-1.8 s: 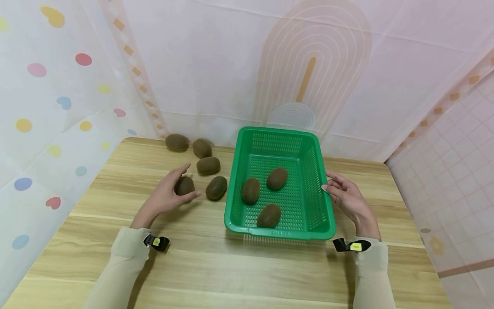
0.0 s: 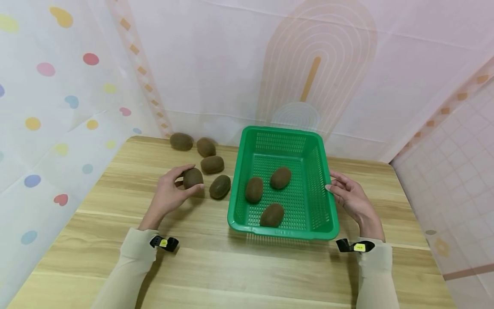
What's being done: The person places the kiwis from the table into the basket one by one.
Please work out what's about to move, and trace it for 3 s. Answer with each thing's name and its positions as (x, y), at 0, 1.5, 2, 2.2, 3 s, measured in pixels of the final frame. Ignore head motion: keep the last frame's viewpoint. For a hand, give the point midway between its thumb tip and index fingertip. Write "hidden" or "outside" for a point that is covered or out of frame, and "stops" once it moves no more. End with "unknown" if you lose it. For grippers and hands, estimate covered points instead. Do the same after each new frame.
brown kiwi: (192, 179) (217, 166) (225, 160) (228, 158) (242, 154)
left hand: (189, 176) (212, 163) (221, 158) (223, 156) (239, 153)

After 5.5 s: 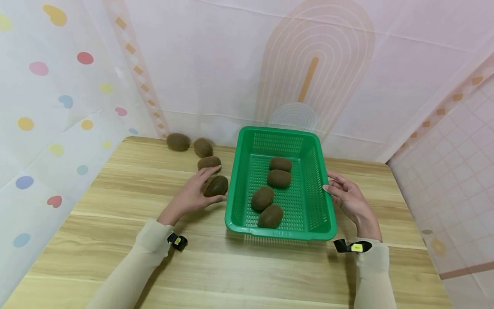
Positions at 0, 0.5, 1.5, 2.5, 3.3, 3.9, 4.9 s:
brown kiwi: (217, 186) (217, 187) (217, 179) (216, 164) (222, 158) (234, 156) (253, 180)
left hand: (212, 181) (212, 186) (211, 178) (209, 164) (215, 157) (228, 155) (241, 160)

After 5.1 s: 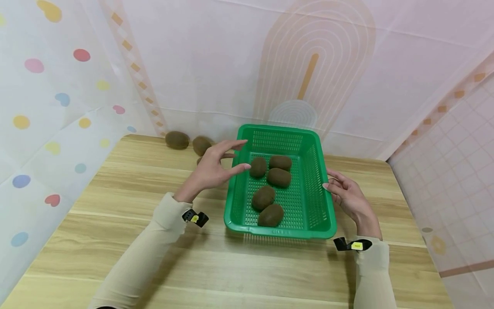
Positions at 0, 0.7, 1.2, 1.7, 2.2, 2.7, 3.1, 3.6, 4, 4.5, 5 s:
brown kiwi: hidden (211, 161) (211, 161) (209, 163) (209, 163) (210, 164) (211, 161) (213, 157) (216, 154) (222, 151) hidden
left hand: (237, 154) (218, 147) (210, 152) (204, 159) (200, 161) (202, 162) (203, 161) (205, 157) (208, 154) (215, 151) unknown

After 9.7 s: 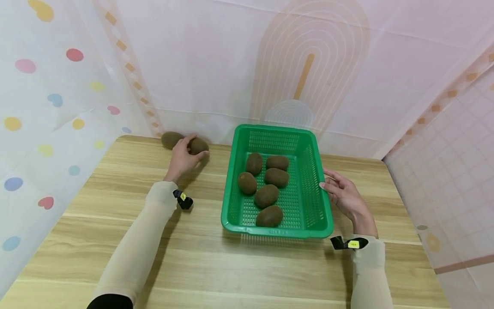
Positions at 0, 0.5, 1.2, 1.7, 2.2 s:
brown kiwi: (198, 147) (204, 143) (212, 142) (220, 147) hidden
left hand: (191, 144) (197, 142) (206, 141) (214, 146) unknown

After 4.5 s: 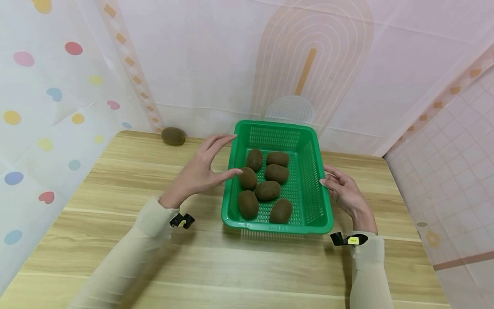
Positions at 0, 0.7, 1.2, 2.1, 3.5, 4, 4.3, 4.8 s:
brown kiwi: (174, 136) (174, 136) (174, 136) (174, 136) (172, 136) (177, 136) (182, 135) (190, 133)
left hand: (227, 155) (208, 138) (192, 132) (169, 129) (163, 133) (167, 133) (171, 131) (180, 128)

